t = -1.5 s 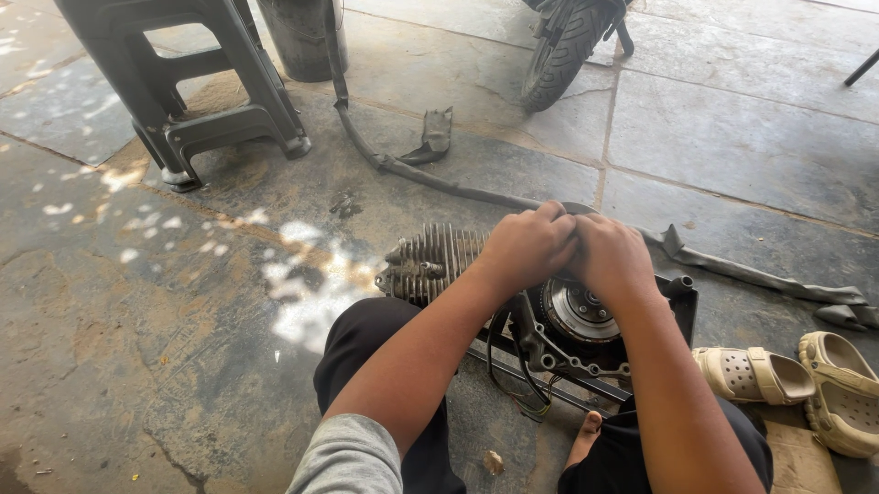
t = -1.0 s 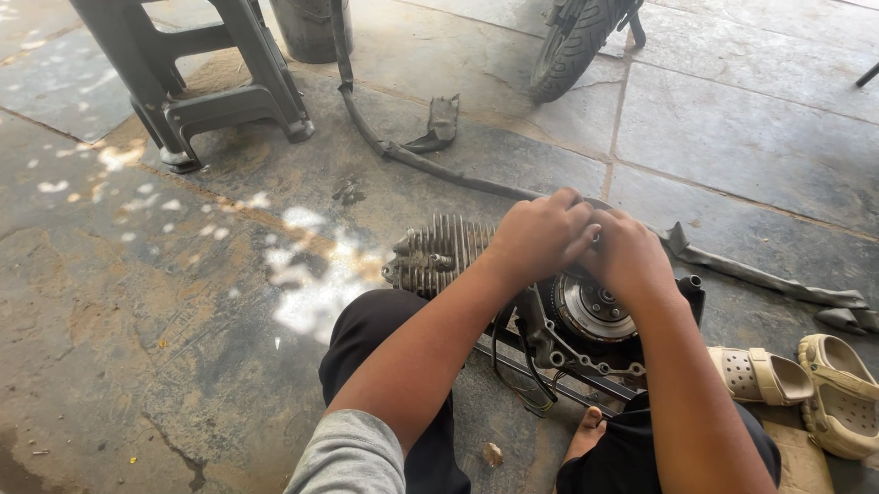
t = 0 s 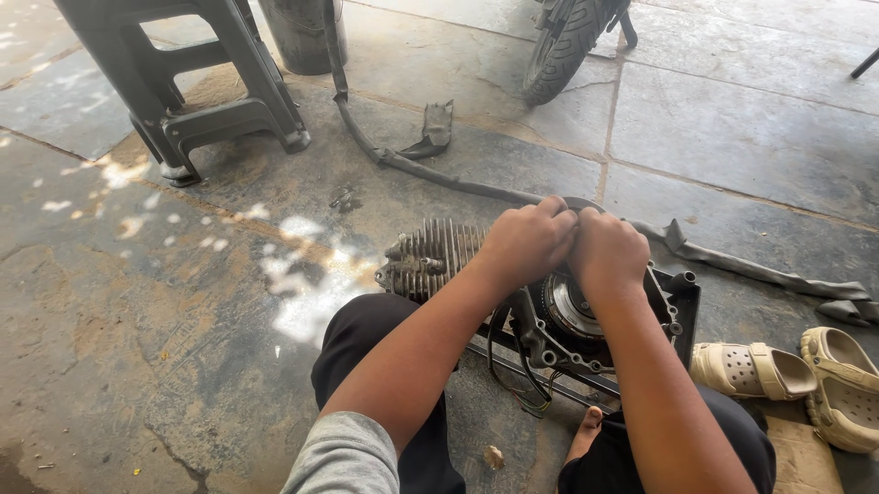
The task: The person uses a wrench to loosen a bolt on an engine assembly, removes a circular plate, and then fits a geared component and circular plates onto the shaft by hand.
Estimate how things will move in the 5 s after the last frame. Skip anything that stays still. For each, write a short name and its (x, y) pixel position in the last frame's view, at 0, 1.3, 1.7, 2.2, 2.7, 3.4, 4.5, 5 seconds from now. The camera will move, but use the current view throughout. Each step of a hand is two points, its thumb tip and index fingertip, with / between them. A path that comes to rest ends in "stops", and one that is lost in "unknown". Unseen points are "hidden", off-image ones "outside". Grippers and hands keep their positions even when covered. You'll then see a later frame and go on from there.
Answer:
left hand: (573, 232)/(567, 225) (580, 237)/(570, 228) (578, 235)/(571, 226) (579, 233)/(569, 222) (574, 227)/(565, 217) (573, 216)/(567, 201) (564, 211)/(555, 201) (565, 210)/(557, 200)
right hand: (583, 228)/(588, 233) (560, 249)/(566, 239) (564, 245)/(574, 230) (566, 241)/(576, 223) (558, 237)/(567, 240) (582, 222)/(590, 228) (554, 241)/(562, 227) (576, 252)/(569, 235)

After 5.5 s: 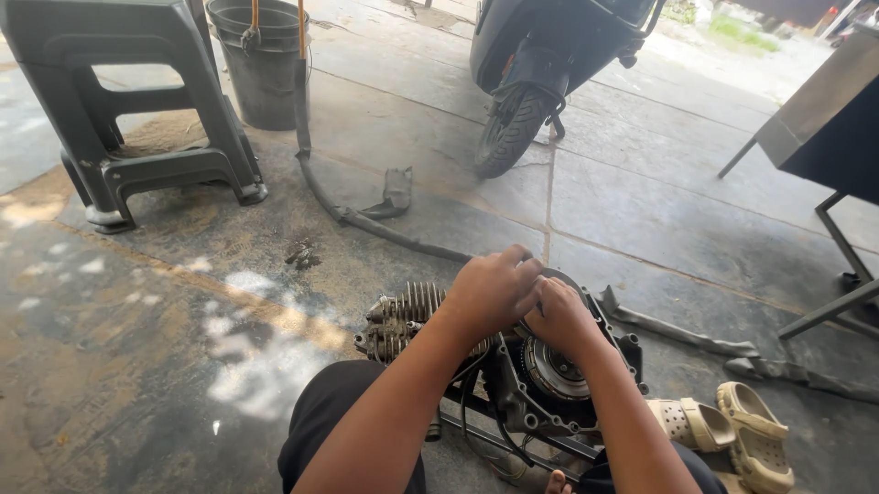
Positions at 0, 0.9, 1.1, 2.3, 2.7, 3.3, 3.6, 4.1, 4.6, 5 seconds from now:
dark circular metal plate: (544, 299) (566, 298) (568, 292) (554, 287) (546, 286) (550, 290) (557, 294) (559, 296) stops
left hand: (536, 287)/(533, 270) (566, 294)/(561, 277) (564, 301)/(560, 284) (553, 302)/(546, 291) (549, 308)/(547, 294) (561, 313)/(554, 299) (566, 316)/(556, 293) (563, 313)/(553, 290) (561, 308)/(551, 292) (564, 305)/(550, 288)
right hand: (532, 308)/(535, 303) (565, 305)/(570, 302) (566, 309)/(567, 305) (542, 303)/(542, 273) (541, 307)/(532, 292) (558, 300)/(556, 288) (556, 308)/(554, 300) (562, 312)/(557, 299) (560, 303)/(566, 302) (560, 309)/(572, 303)

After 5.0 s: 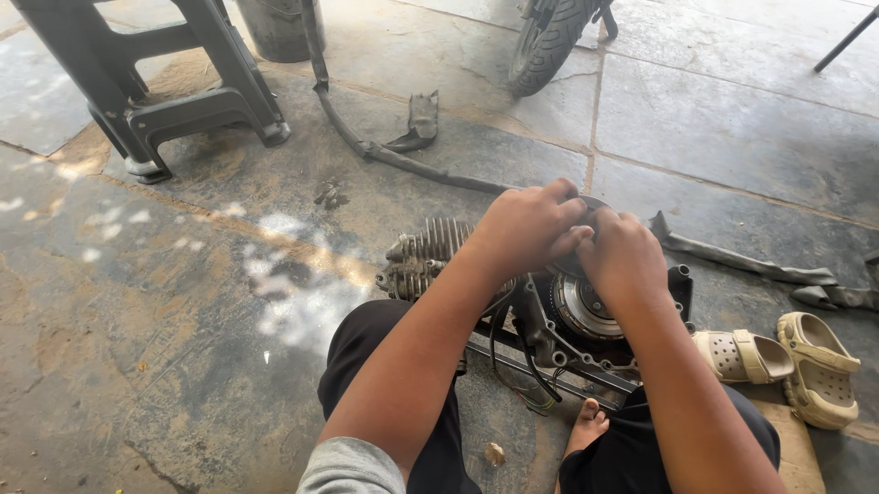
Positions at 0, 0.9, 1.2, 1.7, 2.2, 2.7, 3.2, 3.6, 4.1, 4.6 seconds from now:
left hand: (586, 234)/(571, 216) (579, 240)/(571, 221) (577, 245)/(568, 224) (577, 246)/(567, 230) (579, 240)/(569, 226) (575, 242)/(566, 225) stops
right hand: (585, 238)/(599, 232) (578, 242)/(589, 224) (576, 251)/(578, 235) (567, 250)/(565, 232) (574, 245)/(574, 228) (570, 247)/(575, 239) (580, 232)/(582, 227) (583, 228)/(586, 223) (572, 243)/(580, 221) (575, 235)/(584, 225)

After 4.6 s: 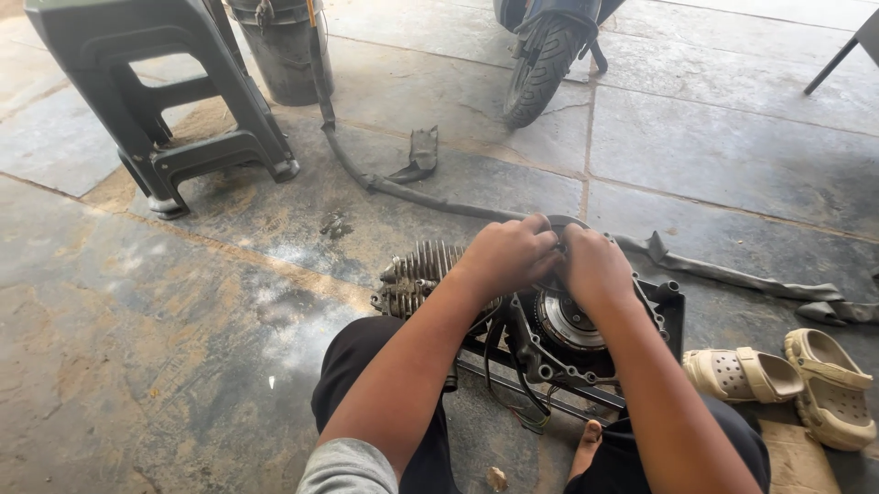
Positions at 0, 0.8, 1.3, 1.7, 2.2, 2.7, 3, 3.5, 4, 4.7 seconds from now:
left hand: (557, 257)/(547, 245) (558, 258)/(551, 244) (560, 259)/(549, 247) (558, 256)/(553, 240) (532, 231)/(517, 217) (526, 250)/(520, 259) (543, 299)/(526, 305) (532, 235)/(520, 244) (532, 221)/(508, 221) (551, 279)/(536, 249)
right hand: (561, 257)/(569, 247) (562, 262)/(569, 251) (561, 266)/(555, 258) (557, 265)/(556, 241) (563, 260)/(558, 246) (550, 249)/(568, 247) (557, 244)/(586, 257) (572, 253)/(579, 245) (563, 237)/(581, 234) (553, 242)/(567, 235)

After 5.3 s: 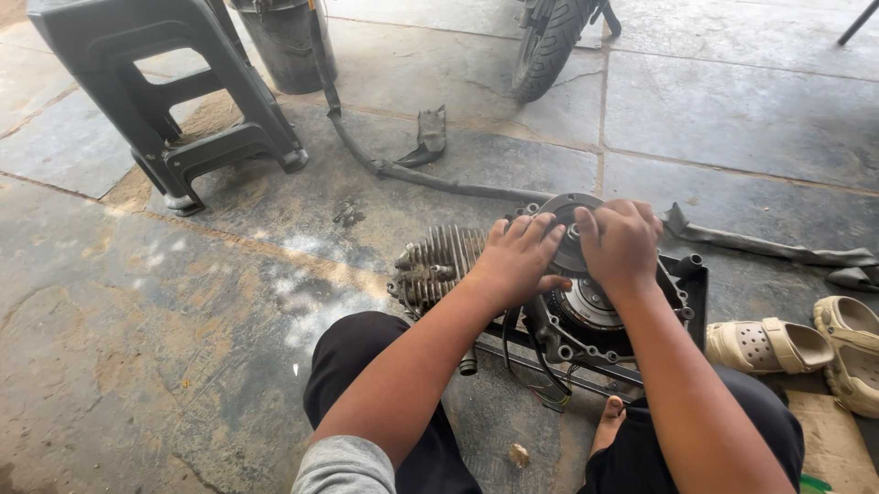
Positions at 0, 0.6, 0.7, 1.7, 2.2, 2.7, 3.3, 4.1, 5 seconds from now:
right hand: (578, 213)/(589, 227) (577, 210)/(581, 217) (570, 214)/(572, 221) (571, 215)/(576, 215) (562, 218)/(572, 218) (561, 217)/(573, 216) (572, 212)/(583, 221) (569, 210)/(578, 215) (570, 211)/(574, 216)

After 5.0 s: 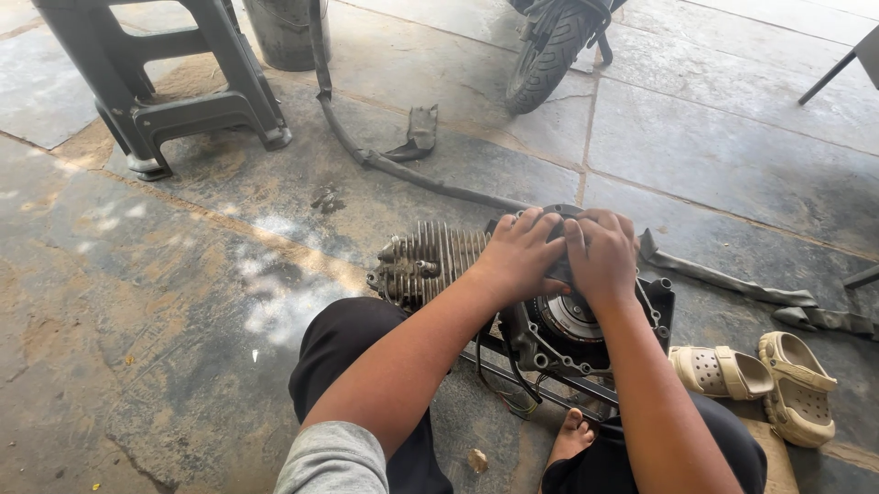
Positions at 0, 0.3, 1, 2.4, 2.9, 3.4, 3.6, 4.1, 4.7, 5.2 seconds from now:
left hand: (562, 293)/(568, 231) (562, 294)/(571, 228) (558, 300)/(543, 210) (531, 215)/(509, 226) (533, 217)/(514, 247) (534, 234)/(517, 265) (538, 244)/(528, 278) (537, 221)/(510, 241) (537, 224)/(515, 240) (537, 267)/(511, 284)
right hand: (570, 223)/(571, 229) (568, 218)/(575, 234) (557, 242)/(576, 243) (553, 250)/(567, 242) (559, 249)/(560, 241) (560, 251)/(563, 243) (558, 251)/(563, 243) (553, 248)/(577, 248) stops

